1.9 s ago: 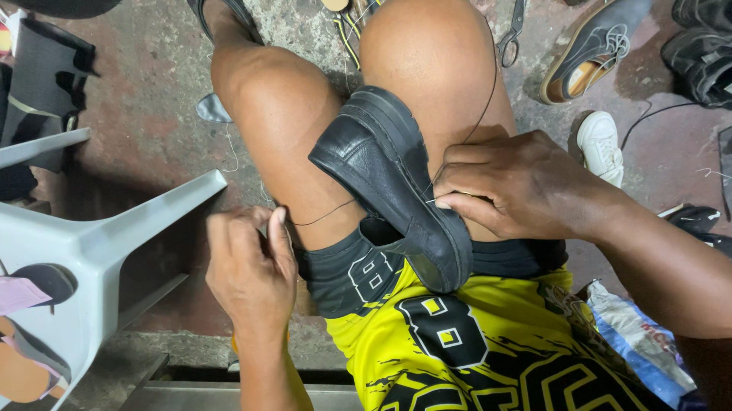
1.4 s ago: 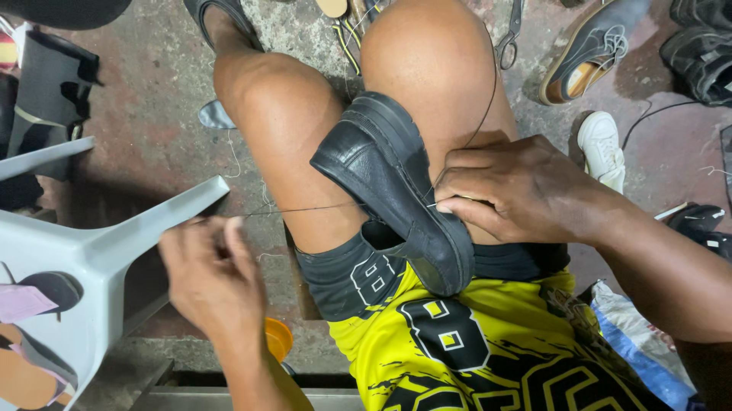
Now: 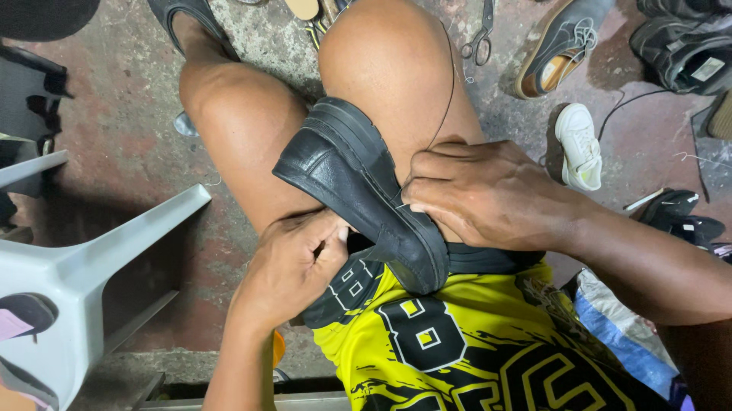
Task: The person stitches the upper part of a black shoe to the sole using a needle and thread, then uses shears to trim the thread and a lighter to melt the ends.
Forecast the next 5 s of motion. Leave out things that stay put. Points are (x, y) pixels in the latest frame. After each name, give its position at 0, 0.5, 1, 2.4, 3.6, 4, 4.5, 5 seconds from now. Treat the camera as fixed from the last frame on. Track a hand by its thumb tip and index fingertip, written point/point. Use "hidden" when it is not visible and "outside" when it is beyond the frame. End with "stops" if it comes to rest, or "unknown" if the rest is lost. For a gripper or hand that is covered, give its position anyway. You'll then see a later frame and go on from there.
black leather slip-on shoe: (361, 194) (361, 193) (360, 195) (353, 182) (364, 188) (380, 192) (374, 195) (380, 197)
stitching awl with brass handle: (406, 205) (401, 206) hidden (437, 206) (584, 135) (487, 112) hidden hidden
black stitching thread: (450, 103) (448, 105) (443, 111) (434, 120) (482, 166) (447, 148) (445, 157) (455, 191)
left hand: (341, 231)/(349, 220) (362, 224)/(356, 221) (360, 228)/(350, 225) (429, 218)/(416, 204) (401, 215)/(362, 157) (440, 234)/(376, 154) (425, 228)/(349, 148) (439, 231)/(383, 157)
right hand: (432, 216)/(416, 200) (415, 211)/(413, 200) (435, 230)/(411, 207) (456, 210)/(478, 189) (564, 121)/(577, 105) (476, 158)/(472, 106) (472, 129)/(477, 123) (513, 117)/(514, 83)

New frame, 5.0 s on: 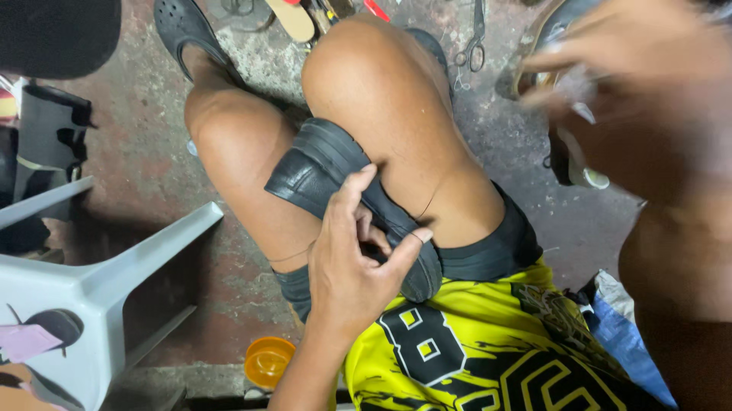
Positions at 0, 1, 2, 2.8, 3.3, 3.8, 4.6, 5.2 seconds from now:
black leather slip-on shoe: (364, 203) (358, 206) (349, 200) (354, 208) stops
stitching awl with brass handle: hidden hidden (426, 229) hidden hidden (418, 227) (433, 216) hidden
black stitching thread: (435, 194) (410, 126) (305, 251) (416, 131) (447, 193) (451, 140) (442, 137) (441, 131)
left hand: (424, 234)/(364, 165) (431, 240)/(335, 152) (257, 271)/(248, 309) (351, 243)/(343, 232) (336, 235)/(311, 263) (347, 238)/(340, 227) (363, 237)/(328, 258) (352, 236)/(341, 246)
right hand: (486, 118)/(483, 85) (504, 178)/(491, 158) (388, 267)/(388, 207) (453, 220)/(417, 171) (510, 186)/(510, 192) (412, 241)/(397, 187) (406, 227)/(420, 239) (403, 206)/(429, 216)

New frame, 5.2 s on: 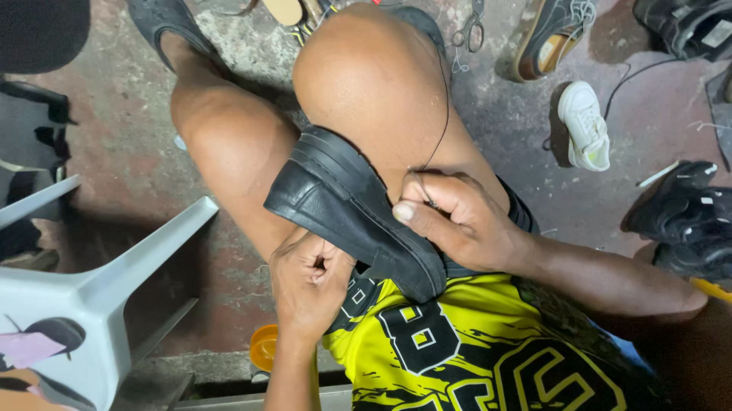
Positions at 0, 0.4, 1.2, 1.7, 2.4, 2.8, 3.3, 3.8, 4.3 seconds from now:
black leather slip-on shoe: (352, 215) (347, 218) (277, 269) (289, 183) (237, 159) (241, 148) (289, 162) (302, 177) (248, 197)
stitching awl with brass handle: hidden hidden (717, 169) outside (529, 25) (473, 17) stops
black stitching thread: (441, 135) (460, 178) outside hidden hidden hidden hidden hidden hidden
large metal shears: (474, 21) (474, 21) (474, 21) (476, 37) (479, 59) (487, 58) (483, 78) (544, 59) outside
left hand: (349, 242)/(338, 252) (364, 245)/(352, 232) (281, 292)/(286, 260) (286, 192)/(274, 195) (240, 189)/(232, 171) (239, 170)/(231, 147) (277, 174)/(275, 149) (255, 170)/(273, 140) (204, 189)/(226, 187)
right hand: (402, 212)/(429, 222) (467, 205)/(467, 228) outside/(722, 119) outside/(725, 16) (468, 92)/(463, 86) (473, 87)/(488, 79) (468, 96)/(477, 98) (495, 119)/(488, 120) (673, 140)/(647, 140)

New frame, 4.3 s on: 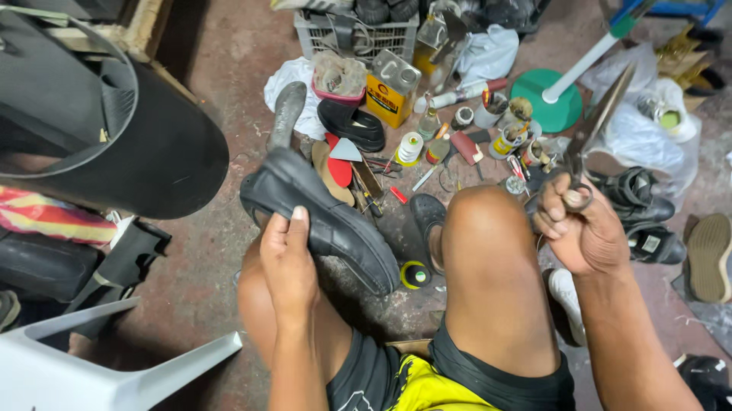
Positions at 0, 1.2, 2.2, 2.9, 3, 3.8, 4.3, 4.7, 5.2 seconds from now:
black leather slip-on shoe: (323, 219) (394, 245) (402, 247) (391, 252) (395, 248) (376, 203) (387, 158) (376, 159) (354, 181)
black stitching thread: hidden hidden hidden hidden hidden (388, 236) (376, 236) (366, 235) (305, 246)
large metal shears: (583, 139) (439, 195) (447, 278) (514, 252) (544, 213) (436, 99) (486, 86) (471, 90) (420, 97)
left hand: (302, 209)/(312, 213) (375, 281)/(357, 272) (383, 283)/(364, 291) (406, 332)/(347, 261) (405, 321)/(346, 252) (328, 246)/(326, 204) (365, 243)/(347, 230) (386, 244)/(389, 242) (296, 252)/(311, 252)
right hand: (572, 196)/(561, 200) (442, 259)/(466, 253) (529, 316)/(537, 307) (586, 291)/(573, 240) (556, 261)/(547, 222) (417, 153)/(408, 119) (436, 135)/(431, 101) (419, 137)/(417, 102) (384, 151)/(378, 128)

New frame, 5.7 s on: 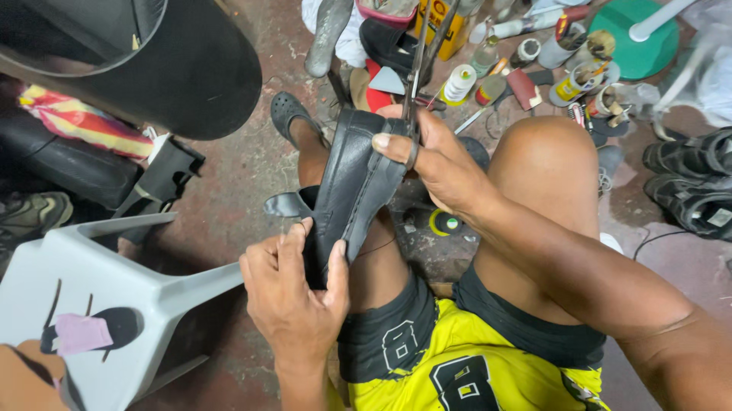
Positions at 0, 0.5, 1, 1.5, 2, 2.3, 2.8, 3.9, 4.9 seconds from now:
black leather slip-on shoe: (355, 188) (340, 195) (331, 195) (334, 184) (339, 180) (340, 180) (338, 182) (323, 187) (286, 155)
black stitching thread: (286, 231) (292, 237) (299, 229) (312, 221) (322, 227) (324, 228) (323, 230) (264, 215) hidden
large metal shears: (415, 78) (425, 78) (406, 159) (387, 280) (391, 270) (402, 264) (398, 276) (480, 206) (507, 208)
left hand: (340, 245)/(304, 219) (306, 238)/(283, 233) (298, 231)/(280, 234) (307, 226)/(289, 230) (313, 237)/(300, 240) (317, 241)/(304, 243) (317, 244)/(305, 247) (312, 238)/(260, 182) (315, 167)/(315, 160)
right hand: (384, 142)/(374, 120) (386, 115)/(389, 113) (443, 214)/(442, 240) (459, 290)/(460, 325) (460, 270)/(478, 311) (469, 260)/(484, 291) (468, 270)/(473, 306) (560, 262)/(530, 287) (514, 227)/(500, 230)

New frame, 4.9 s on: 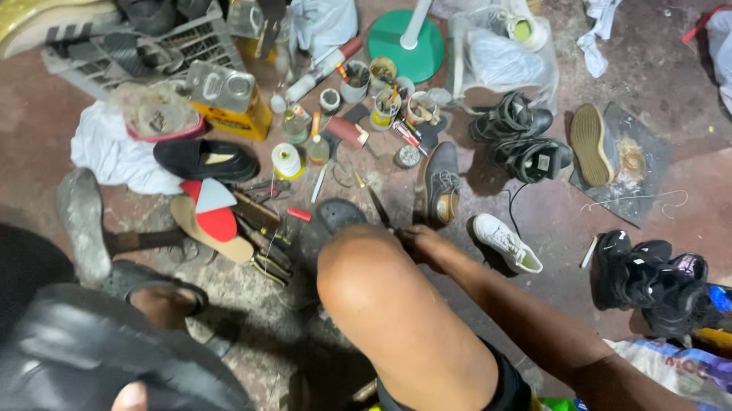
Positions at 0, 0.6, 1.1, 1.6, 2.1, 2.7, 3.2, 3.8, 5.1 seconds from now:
black leather slip-on shoe: (114, 360) (198, 290) (213, 280) (244, 186) (232, 177) (216, 177) (202, 171) (208, 174) (212, 162)
large metal shears: (383, 217) (382, 201) (375, 185) hidden hidden hidden hidden hidden hidden
red lighter: (299, 213) (299, 213) (299, 213) (307, 201) (314, 189) (281, 172) (242, 152) (254, 137) (242, 150)
left hand: (158, 343)/(154, 335) (189, 298)/(195, 292) (200, 295)/(198, 297) (232, 190)/(233, 200) (232, 173)/(235, 177) (234, 174)/(236, 176) (231, 163)/(230, 167) (222, 172)/(218, 173) (244, 153)/(241, 153)
right hand: (397, 230)/(390, 238) (387, 220)/(395, 216) (377, 194)/(381, 197) (305, 202)/(297, 187) (318, 196)/(315, 186) (270, 152)/(271, 164) (240, 147)/(247, 157) (249, 149)/(245, 140) (243, 145)/(253, 153)

